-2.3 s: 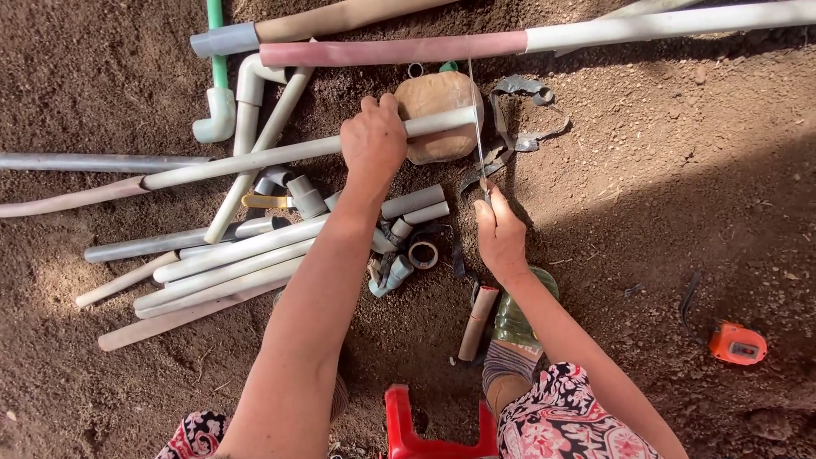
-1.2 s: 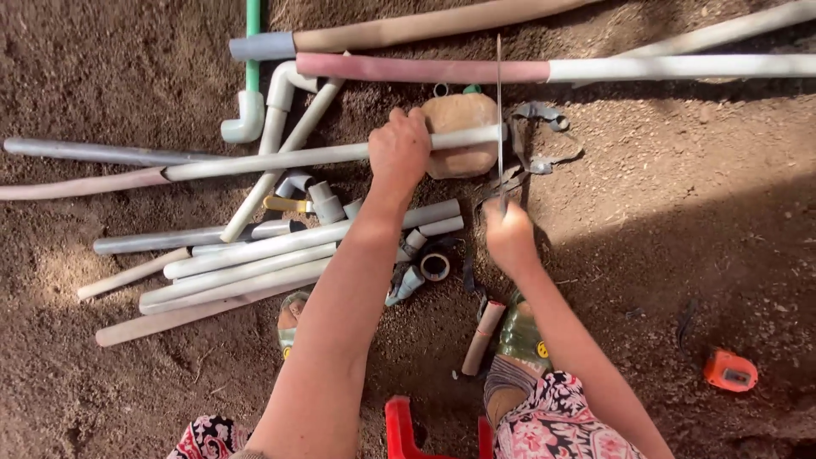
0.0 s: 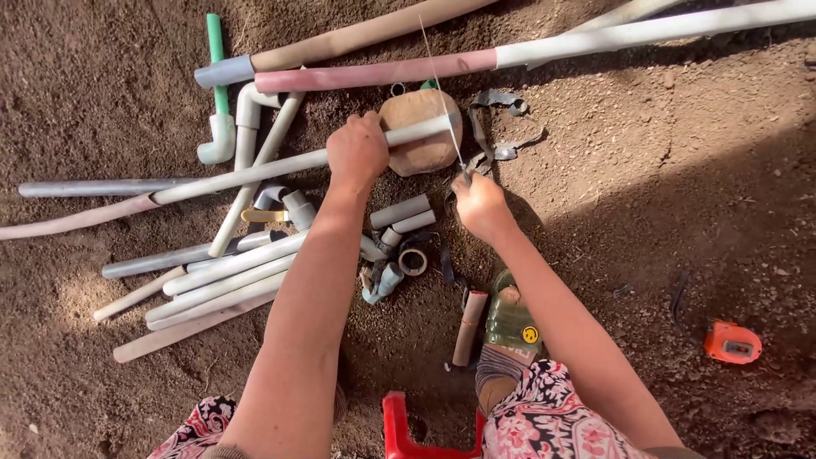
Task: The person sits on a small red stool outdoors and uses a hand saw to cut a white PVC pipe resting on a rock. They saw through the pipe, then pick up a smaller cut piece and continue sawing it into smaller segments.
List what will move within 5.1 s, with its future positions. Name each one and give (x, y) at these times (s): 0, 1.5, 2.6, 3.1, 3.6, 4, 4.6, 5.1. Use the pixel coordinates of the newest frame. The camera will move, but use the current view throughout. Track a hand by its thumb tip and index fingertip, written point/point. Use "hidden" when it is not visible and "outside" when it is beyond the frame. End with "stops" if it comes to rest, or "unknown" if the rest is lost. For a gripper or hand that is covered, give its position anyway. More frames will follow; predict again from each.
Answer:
hand saw with thin blade: (445, 107) (447, 112) (459, 158) (459, 159) (460, 158) (461, 161) (459, 150) (459, 145)
right hand: (461, 189)/(458, 198) (459, 194)/(457, 205) (466, 222)/(456, 236) (461, 221)/(457, 227) (461, 221)/(455, 225) (456, 228)/(456, 232) (459, 221)/(457, 230) (462, 213)/(459, 220)

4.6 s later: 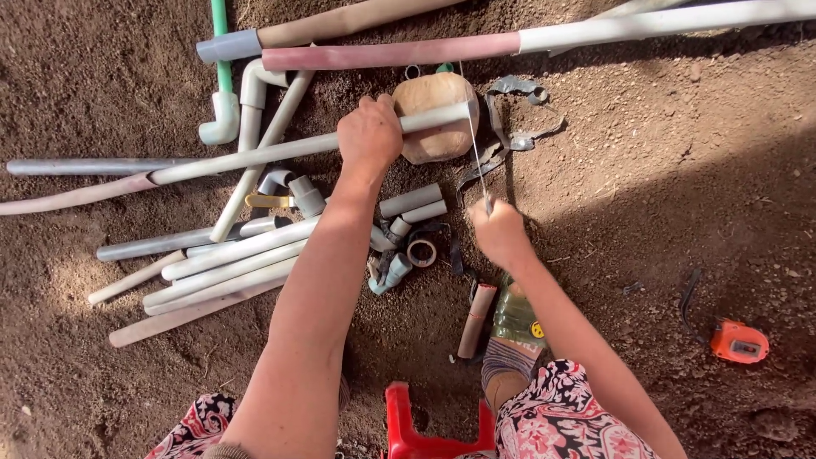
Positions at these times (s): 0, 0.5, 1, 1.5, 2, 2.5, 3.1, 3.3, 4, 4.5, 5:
right hand: (472, 215)/(468, 223) (475, 206)/(471, 214) (468, 211)/(464, 215) (464, 208)/(466, 214) (468, 215)/(465, 222) (466, 225)/(480, 221) (476, 209)/(470, 228) (470, 224)/(486, 218) (470, 214)/(465, 225) (470, 224)/(467, 227) (476, 222)/(476, 227)

